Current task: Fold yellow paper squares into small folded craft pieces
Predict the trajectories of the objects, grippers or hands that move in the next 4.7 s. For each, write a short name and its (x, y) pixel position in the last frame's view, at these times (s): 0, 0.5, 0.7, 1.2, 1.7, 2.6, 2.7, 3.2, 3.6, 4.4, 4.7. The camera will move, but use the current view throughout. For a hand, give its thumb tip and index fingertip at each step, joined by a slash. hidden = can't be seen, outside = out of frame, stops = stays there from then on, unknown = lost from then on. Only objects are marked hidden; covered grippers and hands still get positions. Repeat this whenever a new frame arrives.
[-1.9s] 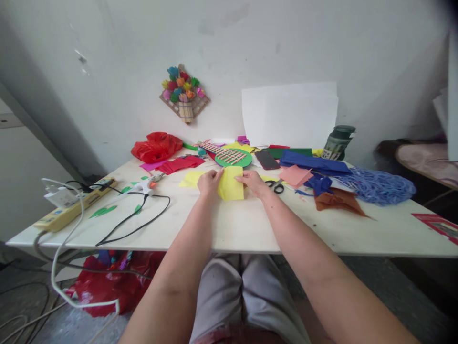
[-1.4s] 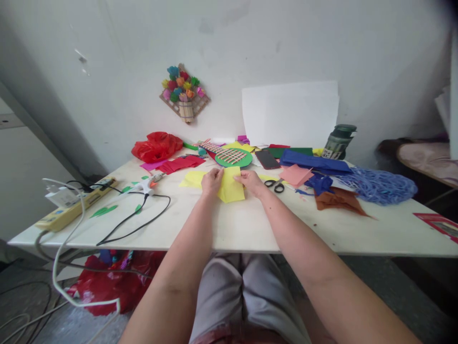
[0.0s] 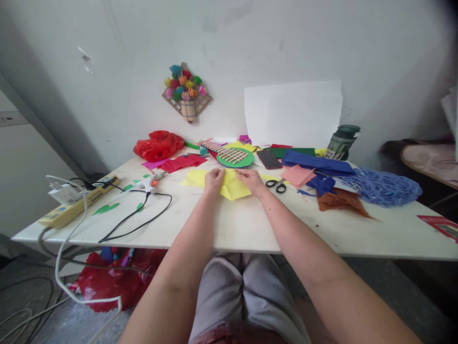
folded yellow paper: (233, 186) (232, 186) (232, 186) (234, 187) (235, 188) (236, 191) (236, 191) (235, 192) (235, 194) (233, 186) (221, 174)
left hand: (225, 170)/(224, 175) (224, 170)/(223, 175) (224, 168)/(223, 176) (229, 171)/(225, 176) (231, 172)/(227, 176) (233, 173)/(229, 178) (233, 173)/(229, 178) (232, 172)/(226, 180) (233, 173)/(228, 181) (224, 168)/(221, 176) (204, 164)/(208, 172)
right hand: (235, 175)/(231, 170) (236, 179)/(229, 175) (236, 180)/(229, 176) (238, 173)/(233, 172) (235, 176)/(235, 179) (234, 177)/(237, 181) (234, 177)/(236, 181) (234, 177)/(237, 183) (234, 178)/(236, 183) (238, 173)/(235, 178) (233, 179)/(231, 181)

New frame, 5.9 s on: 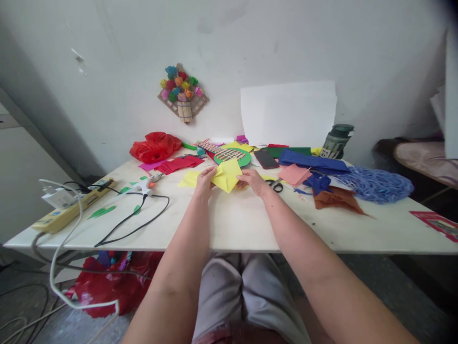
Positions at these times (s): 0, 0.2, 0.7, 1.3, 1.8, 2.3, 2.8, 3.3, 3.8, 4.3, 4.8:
folded yellow paper: (227, 176) (228, 176) (229, 181) (232, 181) (232, 183) (231, 185) (231, 185) stops
left hand: (217, 170)/(217, 168) (222, 174)/(220, 175) (223, 177)/(219, 179) (223, 178)/(220, 178) (224, 179)/(223, 178) (222, 179)/(223, 174) (221, 178)/(223, 175) (223, 179)/(222, 170) (224, 177)/(219, 179) (223, 176)/(221, 177) unknown

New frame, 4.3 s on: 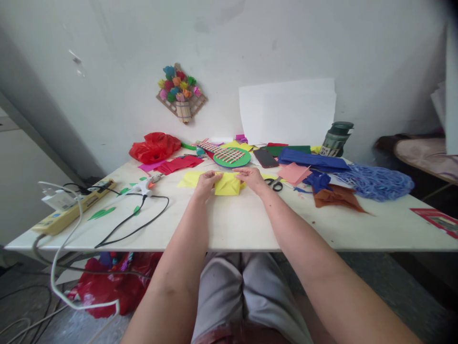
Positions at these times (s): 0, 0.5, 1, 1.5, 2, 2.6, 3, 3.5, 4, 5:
folded yellow paper: (227, 184) (227, 184) (228, 185) (229, 186) (229, 185) (229, 186) (229, 186) (231, 187) (231, 187) (235, 189)
right hand: (236, 177)/(232, 171) (235, 178)/(232, 172) (235, 177)/(232, 172) (234, 178)/(234, 179) (235, 176)/(236, 177) (233, 178)/(234, 181) (233, 177)/(232, 180) (233, 177)/(234, 181) (234, 176)/(234, 179) (232, 175)/(232, 175)

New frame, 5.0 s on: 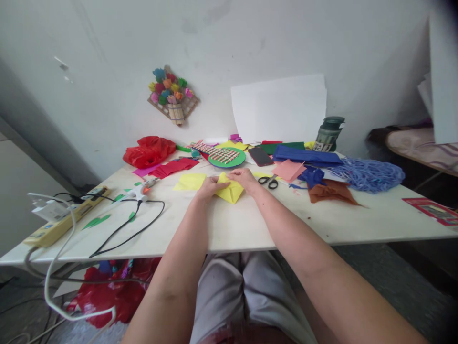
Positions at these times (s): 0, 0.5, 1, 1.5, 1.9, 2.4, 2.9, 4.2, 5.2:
folded yellow paper: (230, 189) (222, 179) (222, 180) (220, 179) (220, 179) (221, 177) (221, 178) (220, 178) (214, 177)
left hand: (229, 184)/(230, 182) (220, 176)/(222, 174) (220, 174)/(221, 175) (220, 173)/(218, 175) (218, 172)/(218, 172) (221, 175)/(221, 172) (221, 177)/(221, 173) (221, 179)/(220, 175) (217, 179)/(217, 175)
right hand: (227, 175)/(227, 176) (229, 176)/(228, 177) (224, 181)/(228, 180) (227, 177)/(226, 165) (222, 185)/(229, 165) (222, 184)/(230, 165) (222, 182)/(229, 166) (226, 181)/(227, 166) (222, 185)/(217, 185)

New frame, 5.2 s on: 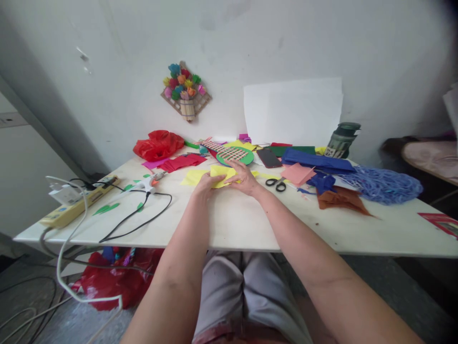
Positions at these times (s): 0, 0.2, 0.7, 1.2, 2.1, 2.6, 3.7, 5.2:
folded yellow paper: (223, 175) (223, 175) (223, 176) (224, 176) (224, 176) (227, 175) (228, 175) (234, 171)
right hand: (229, 183)/(224, 183) (226, 184)/(225, 183) (227, 184)/(227, 183) (227, 181)/(229, 182) (229, 181)/(233, 180) (239, 168)/(238, 170) (233, 177)/(239, 180) (236, 174)/(238, 176)

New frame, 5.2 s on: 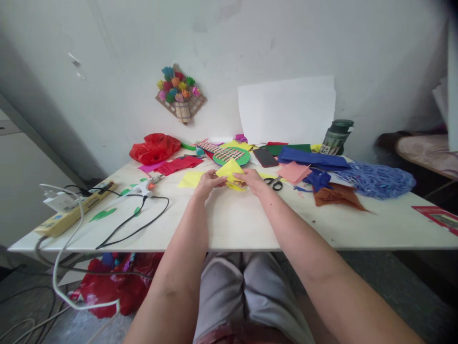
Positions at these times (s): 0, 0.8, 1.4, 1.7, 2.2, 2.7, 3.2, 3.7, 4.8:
left hand: (226, 176)/(223, 174) (226, 177)/(227, 181) (230, 178)/(232, 180) (233, 179)/(234, 182) (235, 180)/(236, 183) (228, 179)/(226, 177) (228, 179)/(224, 178) (227, 178)/(227, 178) (222, 178)/(225, 175)

